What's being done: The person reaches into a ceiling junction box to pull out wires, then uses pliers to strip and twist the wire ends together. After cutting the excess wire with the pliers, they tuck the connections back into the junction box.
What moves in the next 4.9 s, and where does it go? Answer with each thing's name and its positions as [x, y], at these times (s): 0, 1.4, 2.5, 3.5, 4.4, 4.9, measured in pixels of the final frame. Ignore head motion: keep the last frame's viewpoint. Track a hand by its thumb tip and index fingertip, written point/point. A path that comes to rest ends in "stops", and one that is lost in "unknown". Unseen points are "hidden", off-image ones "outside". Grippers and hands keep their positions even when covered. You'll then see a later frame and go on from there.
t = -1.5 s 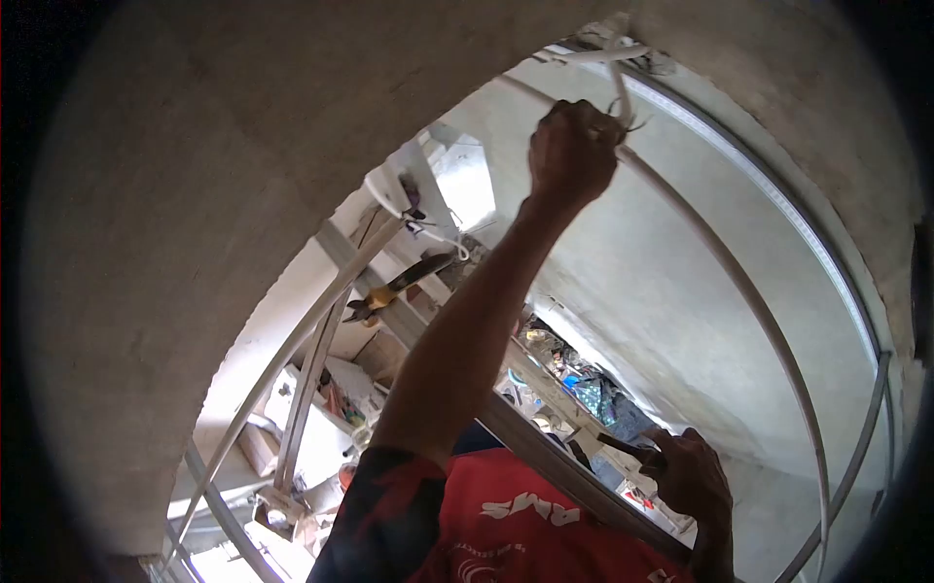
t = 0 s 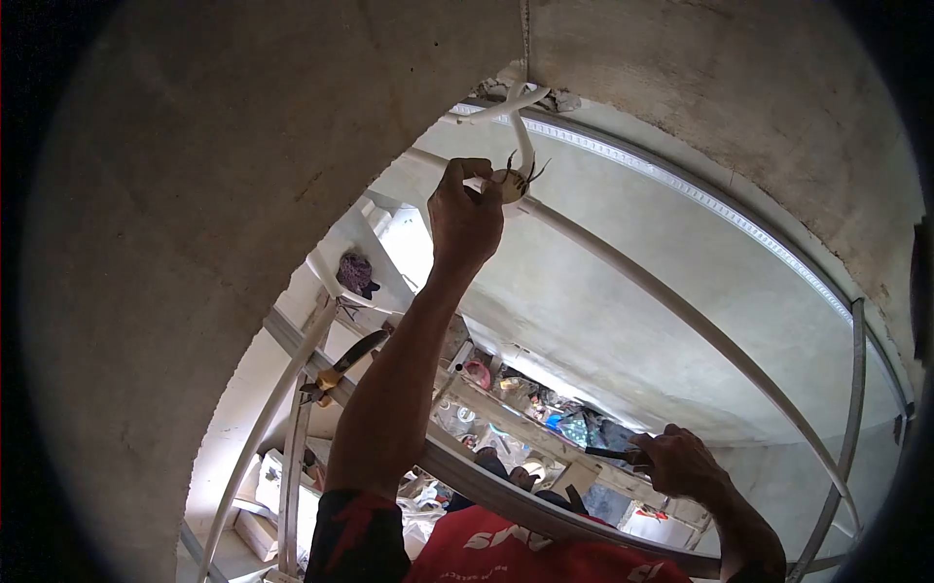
left hand: [497, 178]/[488, 171] [483, 167]/[465, 137] [464, 134]/[455, 106] [502, 120]/[491, 115] [490, 120]/[480, 118] [433, 114]/[437, 100]
right hand: [644, 463]/[637, 443] [649, 455]/[644, 436] [662, 449]/[661, 436] [654, 450]/[650, 435] [655, 455]/[644, 438] [656, 447]/[648, 430]

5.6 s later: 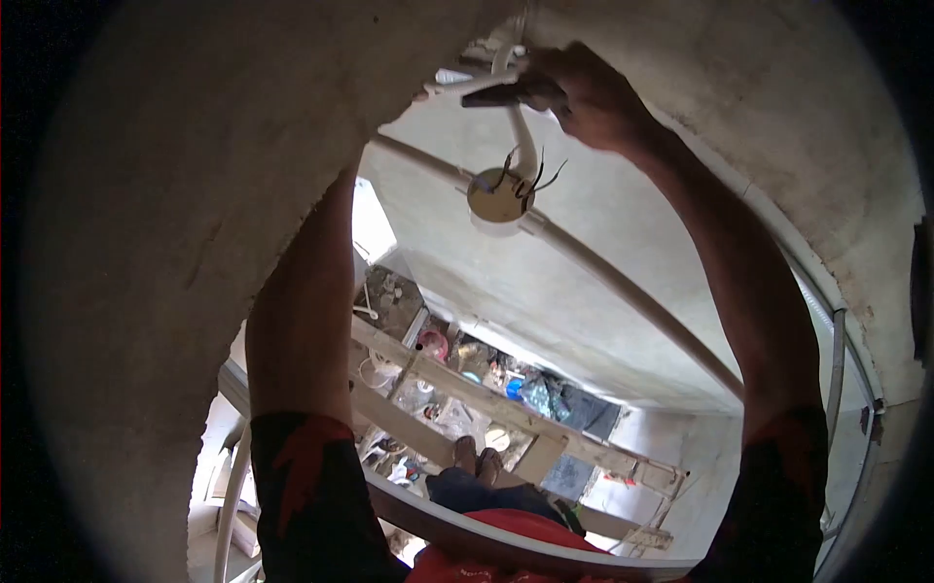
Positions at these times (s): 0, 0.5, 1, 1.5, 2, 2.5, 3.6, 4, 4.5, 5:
metal combination pliers: [531, 93] [497, 86] [494, 77] [491, 67] [651, 164] [571, 129] [543, 124] [587, 136] [581, 192] [565, 207]
bunch of electrical wires: [522, 184] [522, 184] [522, 184] [522, 184] [522, 184] [522, 184] [527, 195] [533, 190] [522, 188] [506, 200]
left hand: [412, 77]/[422, 59] [420, 88]/[427, 64] [435, 87]/[440, 59] [471, 93]/[476, 65] [435, 101]/[430, 84] [444, 165]/[448, 136] [537, 221]/[527, 186] [526, 187]/[516, 184] [524, 189]/[518, 179] [497, 152]/[491, 151]
right hand: [541, 93]/[525, 78] [491, 80]/[499, 76] [501, 84]/[500, 66] [498, 74]/[506, 57] [642, 201]/[633, 177] [550, 162]/[558, 177] [542, 168]/[542, 164] [571, 176]/[585, 192] [575, 228]/[580, 226] [564, 237]/[571, 226]

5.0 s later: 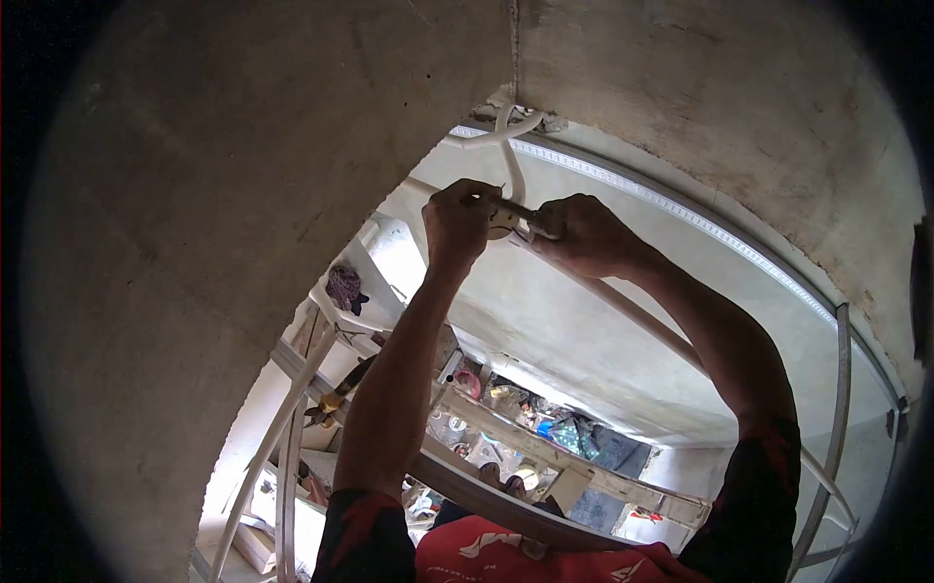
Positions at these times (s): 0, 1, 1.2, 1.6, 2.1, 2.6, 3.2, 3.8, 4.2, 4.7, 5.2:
metal combination pliers: [536, 219] [513, 177] [512, 185] [529, 154] [562, 130] [591, 189] [524, 168] [538, 162] [536, 162] [498, 223] [536, 158]
bunch of electrical wires: [502, 222] [506, 209] [505, 208] [514, 208] [516, 212] [514, 211] [510, 196] [515, 207] [513, 206] [504, 190] [508, 201]
left hand: [490, 186]/[488, 186] [503, 220]/[497, 213] [505, 211]/[495, 205] [504, 207]/[488, 207] [508, 207]/[506, 211] [535, 219]/[508, 202] [516, 204]/[496, 215] [494, 195]/[488, 200] [481, 214]/[489, 205] [495, 209]/[495, 205] [515, 209]/[502, 208]
right hand: [535, 239]/[543, 233] [508, 208]/[526, 208] [507, 213]/[524, 211] [529, 176]/[537, 186] [555, 157]/[563, 164] [578, 213]/[588, 217] [526, 193]/[526, 188] [530, 189]/[536, 190] [531, 191]/[539, 187] [501, 233]/[501, 219] [532, 183]/[533, 176]

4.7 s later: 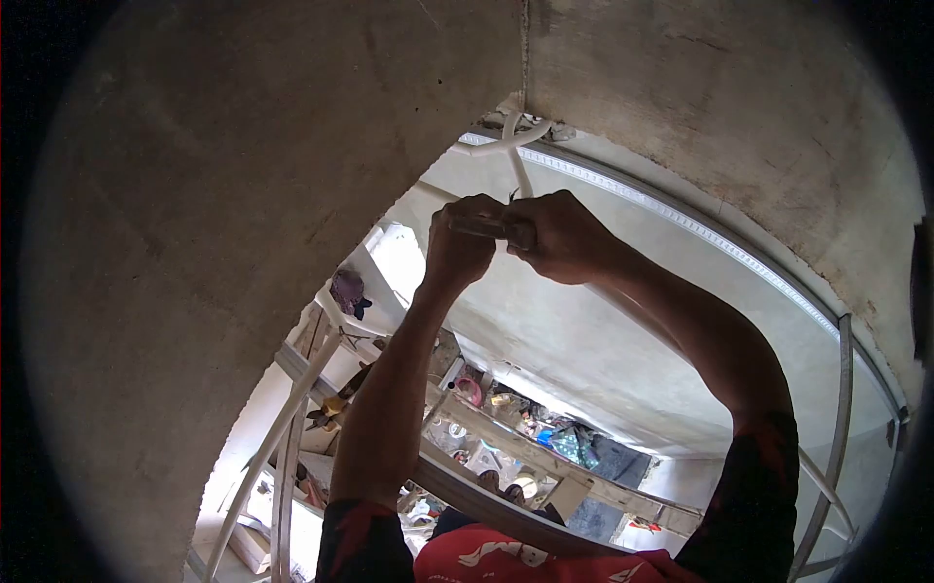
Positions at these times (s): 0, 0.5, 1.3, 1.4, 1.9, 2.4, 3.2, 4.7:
metal combination pliers: [506, 230] [545, 167] [541, 174] [543, 172] [536, 175] [534, 178] [539, 169] [542, 176]
bunch of electrical wires: [512, 198] [516, 209] [522, 212] [521, 211] [520, 211] [524, 212] [517, 214] [527, 214]
left hand: [503, 216]/[503, 213] [523, 217]/[510, 216] [513, 243]/[510, 225] [512, 239]/[509, 225] [506, 238]/[494, 201] [534, 221]/[518, 210] [491, 212]/[479, 215] [517, 211]/[519, 206]
right hand: [509, 241]/[509, 227] [540, 191]/[542, 184] [534, 202]/[544, 200] [535, 199]/[546, 201] [538, 186]/[542, 184] [530, 191]/[538, 188] [534, 194]/[544, 193] [537, 196]/[536, 187]

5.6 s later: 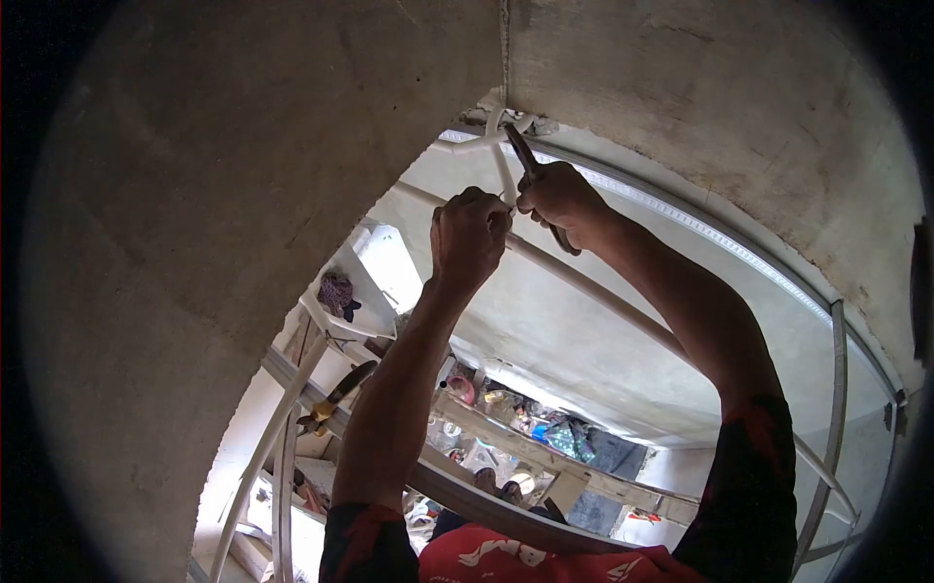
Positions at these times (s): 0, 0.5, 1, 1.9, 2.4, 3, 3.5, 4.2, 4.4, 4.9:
metal combination pliers: [534, 172] [606, 220] [581, 207] [579, 217] [565, 208] [568, 204] [576, 227] [572, 199] [569, 200] [580, 231]
right hand: [520, 203]/[523, 200] [595, 238]/[603, 238] [613, 212]/[604, 202] [604, 238]/[594, 232] [593, 209]/[579, 178] [602, 199]/[597, 178] [587, 245]/[595, 254] [603, 194]/[593, 167] [600, 195]/[596, 175] [587, 249]/[597, 255]

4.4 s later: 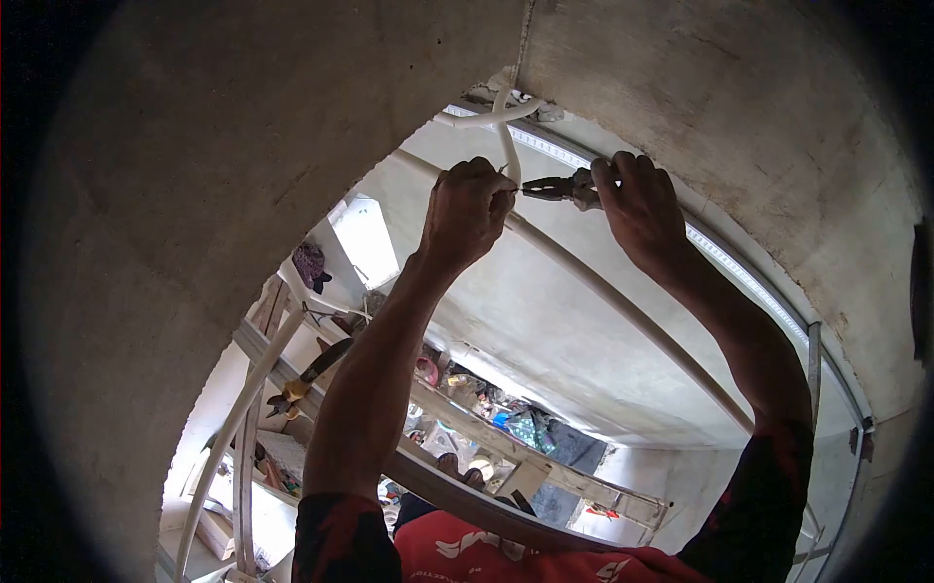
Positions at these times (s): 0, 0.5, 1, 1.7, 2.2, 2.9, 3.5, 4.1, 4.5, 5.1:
metal combination pliers: [575, 188] [583, 221] [592, 188] [577, 186] [585, 218] [584, 193] [589, 210] [588, 235] [596, 201] [582, 198]
right hand: [607, 188]/[606, 167] [588, 240]/[596, 247] [619, 202]/[611, 188] [607, 180]/[613, 169] [592, 243]/[599, 250] [614, 193]/[610, 172] [597, 226]/[606, 214] [588, 251]/[592, 250] [620, 208]/[614, 189] [612, 192]/[618, 177]

